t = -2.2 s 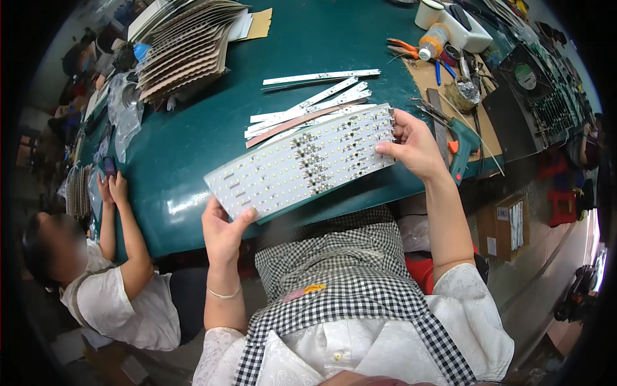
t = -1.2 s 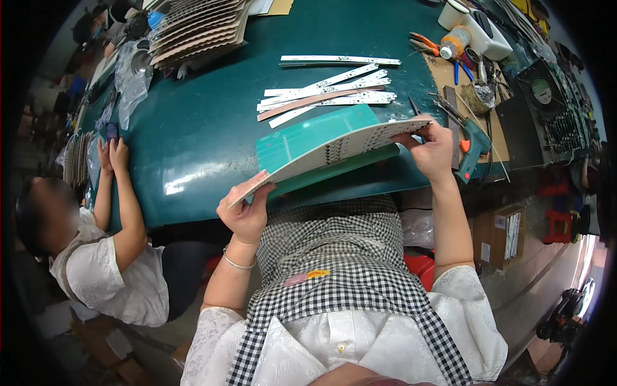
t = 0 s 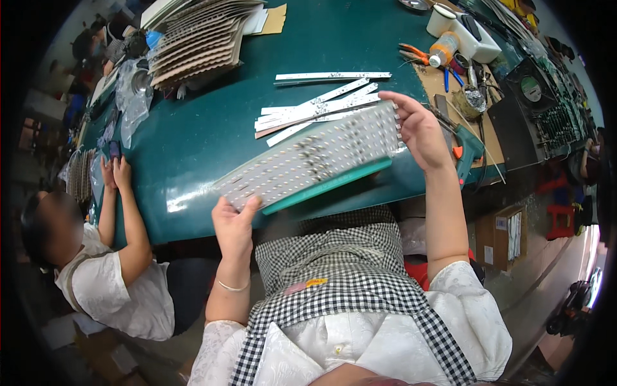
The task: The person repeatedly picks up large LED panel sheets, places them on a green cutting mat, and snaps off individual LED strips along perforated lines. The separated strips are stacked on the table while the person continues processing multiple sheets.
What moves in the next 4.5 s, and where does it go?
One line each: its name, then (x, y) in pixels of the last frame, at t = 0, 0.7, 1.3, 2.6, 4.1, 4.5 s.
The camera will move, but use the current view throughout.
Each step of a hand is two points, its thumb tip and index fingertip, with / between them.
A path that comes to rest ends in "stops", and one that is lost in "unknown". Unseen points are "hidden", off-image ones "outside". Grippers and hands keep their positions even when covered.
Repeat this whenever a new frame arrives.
narrow white LED panel: (310, 157) (314, 158) (315, 159) (316, 136) (319, 162) (319, 162)
left hand: (255, 195)/(245, 184) (268, 190)/(262, 179) (262, 189)/(260, 182) (246, 185)/(247, 176) (269, 193)/(267, 184) (270, 195)/(264, 185)
right hand: (391, 119)/(385, 93) (382, 132)/(381, 111) (385, 139)/(389, 118) (387, 145)/(390, 128) (386, 139)/(390, 127) (388, 144)/(393, 133)

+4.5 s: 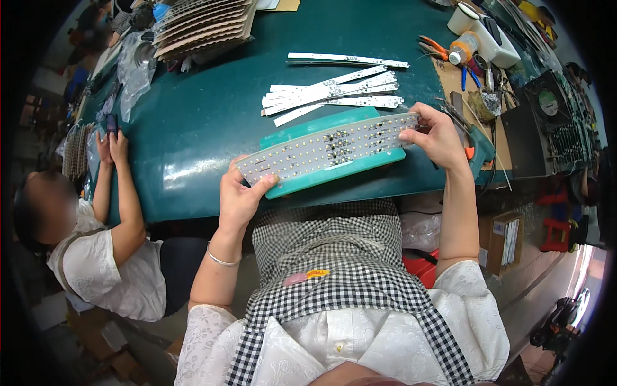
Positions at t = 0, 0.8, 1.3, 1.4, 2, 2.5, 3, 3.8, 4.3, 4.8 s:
narrow white LED panel: (329, 148) (342, 155) (341, 154) (340, 161) (240, 73) (297, 117) (324, 153) (333, 154) (338, 157) (338, 164)
single white LED strip: hidden hidden hidden hidden (324, 126) (328, 110) (332, 96) stops
left hand: (273, 178)/(269, 168) (275, 180)/(273, 175) (278, 177)/(278, 174) (278, 176)/(278, 172) (206, 159)/(200, 147) (235, 173)/(228, 164) (275, 179)/(271, 168) (273, 177)/(268, 169) (278, 180)/(274, 177) (271, 175)/(273, 170)
right hand: (401, 136)/(407, 126) (409, 143)/(411, 138) (408, 140)/(407, 134) (406, 139)/(406, 131) (399, 113)/(403, 109) (395, 88)/(397, 76) (391, 140)/(388, 120) (395, 144)/(399, 129) (405, 144)/(404, 139) (404, 142)/(402, 135)

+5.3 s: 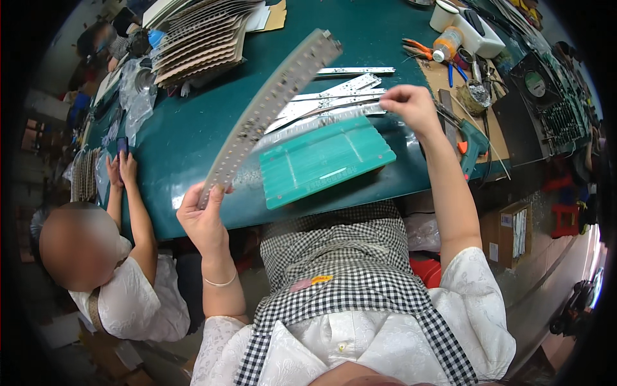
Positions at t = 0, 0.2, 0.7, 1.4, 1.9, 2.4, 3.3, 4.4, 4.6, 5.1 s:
narrow white LED panel: (260, 114) (305, 151) (323, 167) (329, 169) (327, 171) (273, 123) (339, 150) (306, 178) (314, 175) (318, 176)
single white LED strip: (318, 121) (322, 108) (322, 108) (322, 108) (322, 108) hidden hidden hidden hidden hidden
left hand: (222, 185)/(221, 180) (251, 191)/(250, 189) (272, 188)/(266, 178) (275, 195)/(273, 190) (269, 191)/(269, 183) (222, 185)/(223, 181) (264, 186)/(262, 179) (265, 194)/(264, 188) (265, 196)/(264, 190) (262, 198)/(262, 194)
right hand: (381, 104)/(381, 99) (388, 83)/(382, 80) (384, 143)/(379, 131) (390, 144)/(388, 139) (390, 145)/(391, 134) (385, 92)/(383, 89) (392, 132)/(389, 119) (329, 169)/(330, 161) (372, 152)/(368, 145) (379, 155)/(373, 148)

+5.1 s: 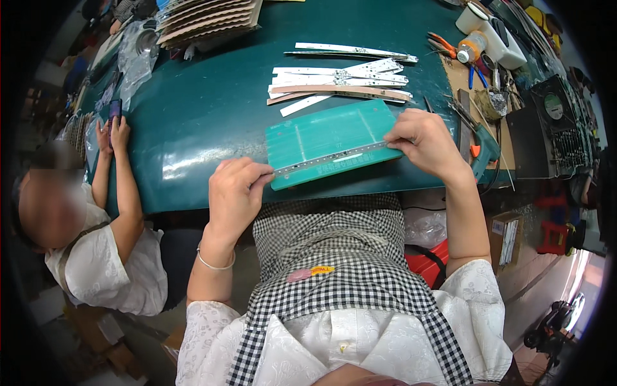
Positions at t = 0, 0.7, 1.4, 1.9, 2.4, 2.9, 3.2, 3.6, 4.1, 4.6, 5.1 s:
narrow white LED panel: (330, 158) (330, 166) (294, 148) (283, 171) hidden hidden hidden hidden hidden hidden hidden
thin pale panel edge strip: hidden hidden hidden (325, 211) (243, 195) (338, 112) (501, 124) (482, 120) (490, 114) hidden hidden
left hand: (265, 176)/(266, 171) (262, 190)/(272, 183) (224, 165)/(219, 153) (232, 153)/(238, 154) (199, 138)/(207, 142) (301, 96)/(306, 79) (285, 70)/(288, 60) (296, 79)/(295, 69) (284, 98)/(280, 63) (294, 108)/(289, 73) (283, 106)/(272, 82)
right hand: (395, 144)/(392, 136) (387, 160)/(391, 150) (385, 143)/(388, 138) (357, 196)/(358, 195) (338, 73)/(327, 78) (395, 168)/(379, 166) (511, 155)/(510, 151) (499, 153)/(498, 149) (474, 129)/(477, 111) (366, 55)/(362, 39) outside

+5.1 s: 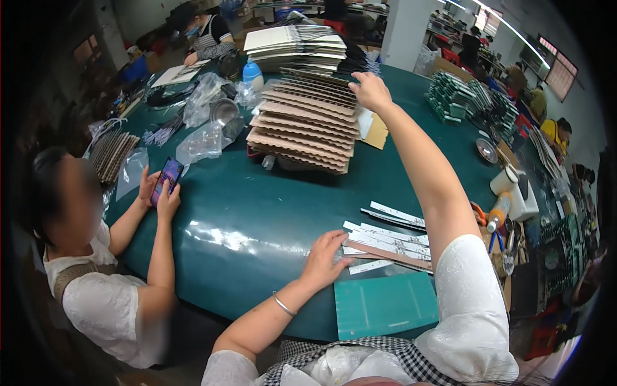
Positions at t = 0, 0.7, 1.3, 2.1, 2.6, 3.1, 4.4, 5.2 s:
large white LED panel sheet: (321, 79) (386, 60) (443, 159) (408, 284) (413, 280) (403, 337) (412, 320) (332, 220)
left hand: (349, 258)/(347, 234) (352, 257)/(348, 235) (345, 241)/(324, 201) (344, 298)/(339, 268) (341, 310)/(339, 287) (339, 334)/(349, 327) (335, 319)/(341, 312) (297, 304)/(292, 293)
right hand: (351, 85)/(354, 76) (427, 72)/(426, 73) (492, 198)/(486, 194) (442, 289)/(438, 287) (441, 298)/(444, 285) (440, 307)/(442, 302) (436, 309)/(440, 295) (443, 293)/(440, 300)

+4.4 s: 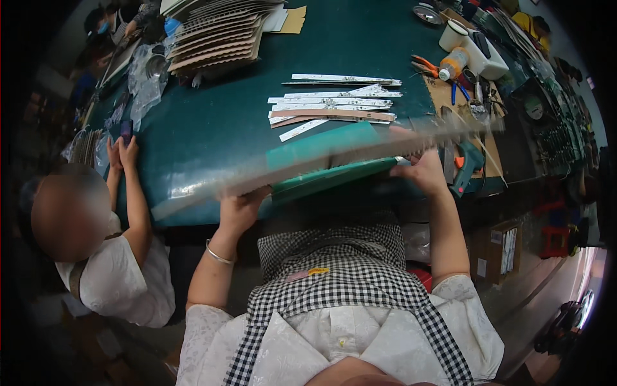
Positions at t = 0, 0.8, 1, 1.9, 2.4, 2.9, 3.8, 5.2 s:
large white LED panel sheet: (333, 159) (230, 91) (207, 90) (312, 106) (310, 112) (317, 122) (347, 187) (321, 131)
thin pale panel edge strip: hidden (340, 165) (410, 125) (455, 117) stops
left hand: (269, 188)/(272, 178) (224, 180)/(218, 170) (204, 181)/(196, 166) (271, 169)/(268, 151) (273, 173)/(270, 155) (273, 188)/(270, 178) (269, 183)/(274, 172) (275, 192)/(269, 180)
right hand: (393, 163)/(393, 146) (397, 145)/(397, 155) (451, 136)/(447, 141) (383, 141)/(382, 122) (387, 144)/(386, 127) (391, 157)/(393, 143) (397, 143)/(396, 120) (389, 152)/(390, 136)

